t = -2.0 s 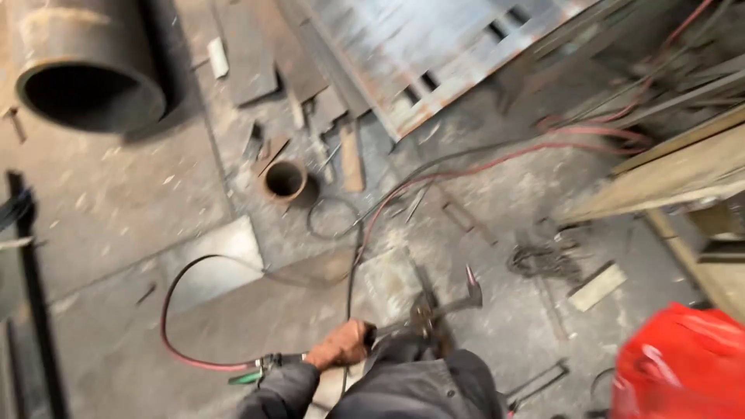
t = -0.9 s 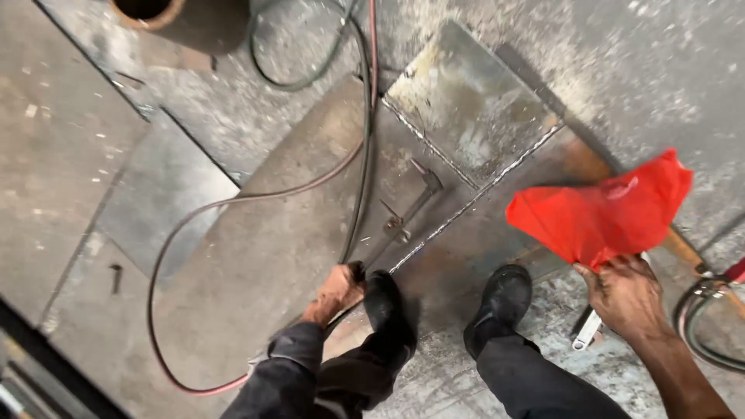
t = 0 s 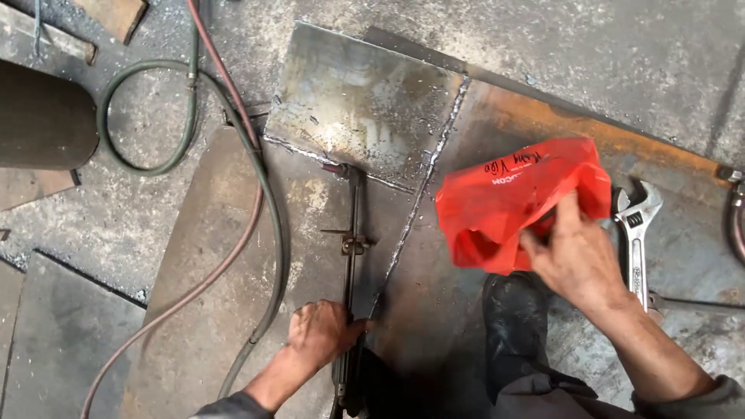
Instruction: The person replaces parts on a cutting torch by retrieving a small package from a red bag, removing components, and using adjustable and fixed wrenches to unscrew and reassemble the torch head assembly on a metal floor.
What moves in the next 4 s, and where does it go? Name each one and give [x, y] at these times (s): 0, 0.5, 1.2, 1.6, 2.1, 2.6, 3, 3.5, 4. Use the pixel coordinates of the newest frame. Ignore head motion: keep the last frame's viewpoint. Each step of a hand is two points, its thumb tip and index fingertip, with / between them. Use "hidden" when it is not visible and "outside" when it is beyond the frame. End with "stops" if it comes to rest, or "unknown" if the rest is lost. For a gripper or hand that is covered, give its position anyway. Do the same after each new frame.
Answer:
red plastic bag: [520, 200] [523, 214] [521, 224] [540, 226] [547, 220] [547, 239] [552, 240] [562, 241] [528, 258]
left hand: [374, 323]/[340, 328] [447, 221]/[439, 220] [448, 241]/[437, 242] [477, 223]/[460, 237] [489, 230]/[472, 242] [525, 234]/[523, 224] [480, 225]/[479, 226] [481, 216]/[469, 225] [472, 217]/[463, 223]
right hand: [529, 233]/[553, 186] [517, 274]/[521, 217] [536, 278]/[548, 260] [564, 243]/[584, 215] [588, 221]/[597, 194] [530, 234]/[523, 214] [619, 229]/[607, 213] [618, 269]/[607, 251] outside/[731, 312]

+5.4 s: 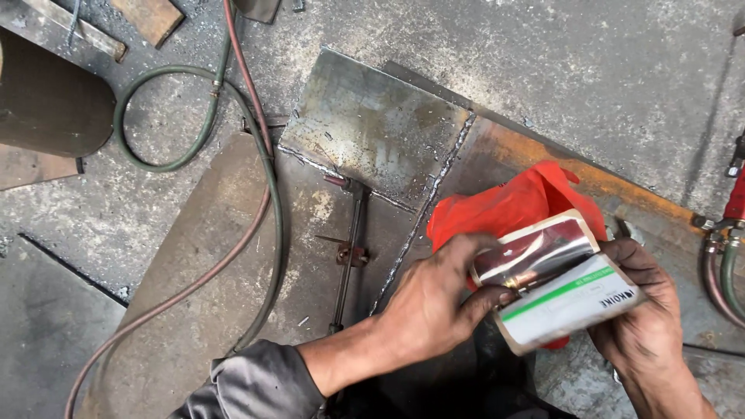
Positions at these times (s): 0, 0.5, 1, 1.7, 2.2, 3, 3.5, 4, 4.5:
red plastic bag: [518, 215] [518, 215] [518, 215] [518, 215] [518, 215] [518, 215] [543, 218] [545, 226] [650, 180]
white and green nozzle package: [556, 285] [540, 301] [496, 257] [505, 256] [503, 246] [579, 237] [576, 212] [556, 213] [643, 144]
black and brass cutting nozzle: hidden hidden hidden hidden [487, 272] [644, 264] [647, 257] [682, 219] outside
left hand: [503, 300]/[492, 243] [495, 285]/[493, 267] [467, 254]/[465, 251] [485, 266]/[480, 268] [482, 257]/[480, 255] [517, 235]/[527, 219] [524, 249]/[501, 183] [502, 214]/[480, 193] [534, 114]/[534, 117]
right hand: [607, 266]/[600, 268] [614, 298]/[617, 271] [493, 308]/[499, 278] [487, 300]/[507, 263] [495, 293]/[526, 265] [663, 285]/[645, 265] [634, 247]/[622, 255] [638, 222]/[648, 235] outside

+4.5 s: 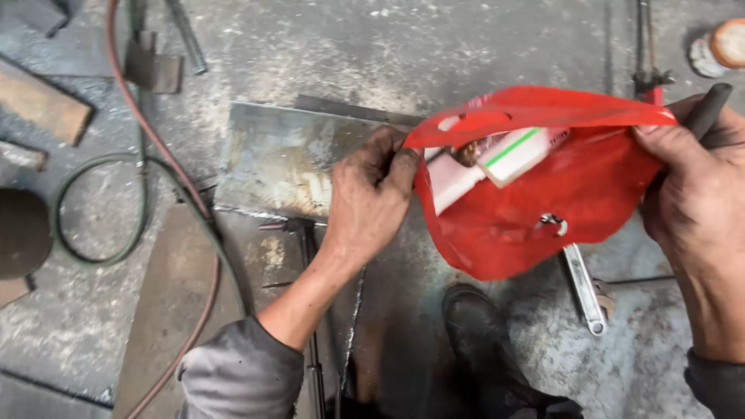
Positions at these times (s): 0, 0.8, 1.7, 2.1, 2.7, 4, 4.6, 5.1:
gas cutting torch with hoses: [312, 343] [312, 343] [340, 337] [358, 346] [364, 358] [383, 364] [371, 356] [353, 371]
red plastic bag: [530, 180] [683, 219] [606, 278] stops
white and green nozzle package: [512, 151] [712, 202] outside hidden hidden hidden hidden hidden
black and brass cutting nozzle: [707, 111] hidden [374, 293] stops
silver adjustable wrench: [579, 277] [579, 277] [567, 251] [547, 247] [508, 283] [459, 299] [454, 309] [455, 311]
left hand: [408, 152]/[415, 152] [575, 265]/[555, 262] [356, 345]/[348, 352] [371, 355]/[361, 357] [383, 364]/[374, 369] [392, 376]/[380, 380] [358, 365]/[359, 364] [413, 408]/[385, 410]
right hand: [646, 131]/[655, 127] [592, 254]/[592, 243] [582, 304]/[587, 303] [561, 305]/[590, 298] [523, 307]/[519, 294] [438, 273]/[450, 287] [434, 288]/[442, 295] [431, 288]/[440, 301]

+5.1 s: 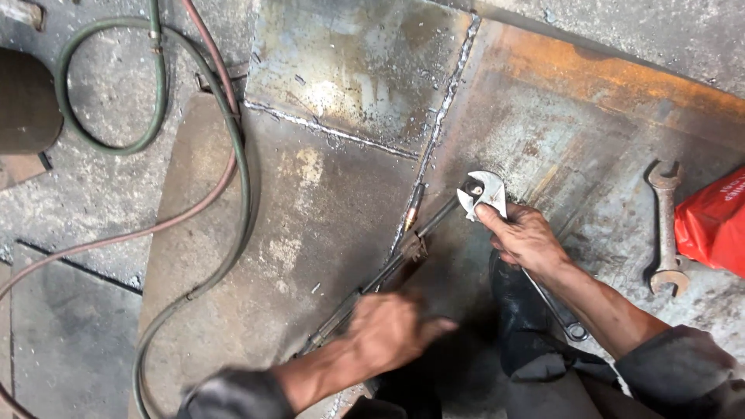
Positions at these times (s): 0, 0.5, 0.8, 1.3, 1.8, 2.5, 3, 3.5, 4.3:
silver adjustable wrench: [520, 253] [514, 252] [511, 253] [533, 244] [503, 232] [502, 249] [517, 257] [506, 251] [509, 260]
left hand: [439, 331]/[407, 325] [541, 288]/[546, 294] [544, 290]/[547, 290] [567, 281]/[568, 289] [550, 256]/[546, 267] [540, 317]/[519, 303] [385, 284]/[377, 286] [384, 288]/[375, 289] [379, 280]/[373, 278]
right hand: [482, 212]/[484, 224] [474, 215]/[472, 219] [473, 216]/[472, 217] [663, 257]/[661, 262] [661, 263]/[689, 248] [454, 210]/[462, 204] [472, 217]/[466, 219] [468, 220]/[469, 230] [471, 218]/[470, 213]

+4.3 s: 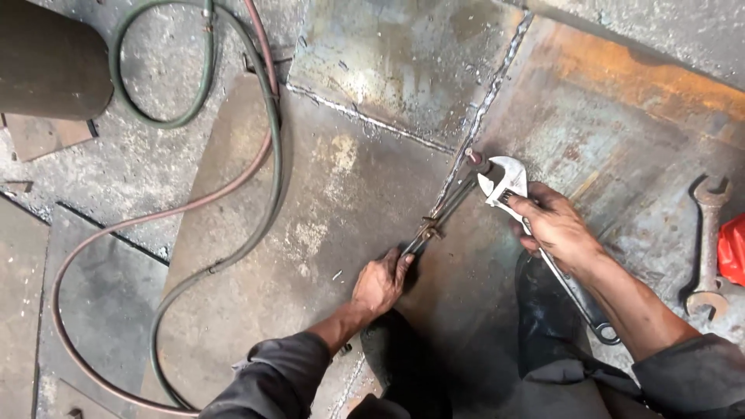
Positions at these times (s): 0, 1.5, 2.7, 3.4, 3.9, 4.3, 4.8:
gas cutting torch with hoses: [404, 256] [394, 259] [379, 273] [395, 260] stops
silver adjustable wrench: [545, 247] [544, 206] [543, 229] [546, 216] [554, 222] [562, 224] [584, 214]
left hand: [408, 256]/[401, 254] [398, 262]/[386, 263] [433, 291]/[411, 266] [601, 239]/[607, 239] [613, 252]/[618, 249] [619, 255]/[627, 261] [646, 242]/[663, 255]
right hand: [510, 200]/[508, 197] [501, 189]/[505, 193] [505, 197]/[505, 201] [668, 219]/[676, 210] [635, 226]/[645, 223] [691, 254]/[695, 258] [702, 274]/[716, 266]

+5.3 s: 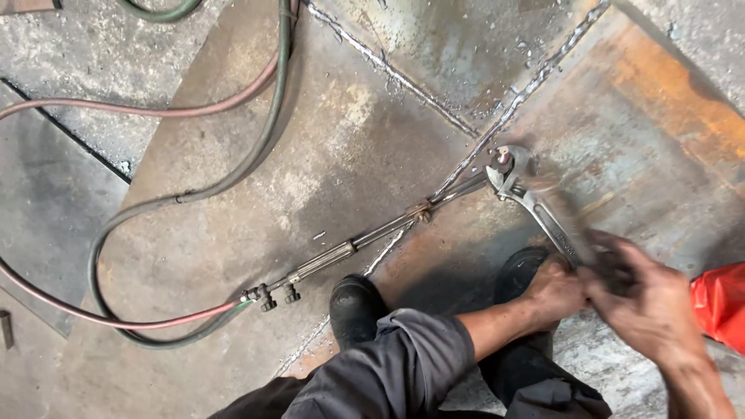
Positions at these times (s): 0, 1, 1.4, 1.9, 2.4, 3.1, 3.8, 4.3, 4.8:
gas cutting torch with hoses: [375, 235] [375, 235] [371, 224] [362, 225] [351, 211] [348, 235] [308, 249] [300, 225] [278, 228]
silver adjustable wrench: [547, 221] [554, 230] [559, 231] [554, 228] [555, 225] [546, 238] [526, 251] [517, 243] [476, 234]
rusty open-end wrench: [570, 227] [565, 199] [560, 184] [551, 173] [560, 166] [540, 175] [538, 183] [533, 171] [525, 120]
left hand: [601, 288]/[606, 283] [572, 255]/[575, 253] [606, 258]/[621, 268] [608, 242]/[621, 266] [605, 238]/[614, 256] [564, 238]/[598, 272] [547, 257]/[577, 290] [542, 245]/[561, 277] [504, 240]/[517, 274]
right hand: [586, 279]/[597, 238] [590, 232]/[592, 197] [574, 218]/[577, 178] [594, 210]/[568, 166] [595, 203]/[575, 160] [577, 221]/[561, 175] [574, 213]/[564, 202] [566, 200]/[556, 182] [566, 136]/[552, 127]

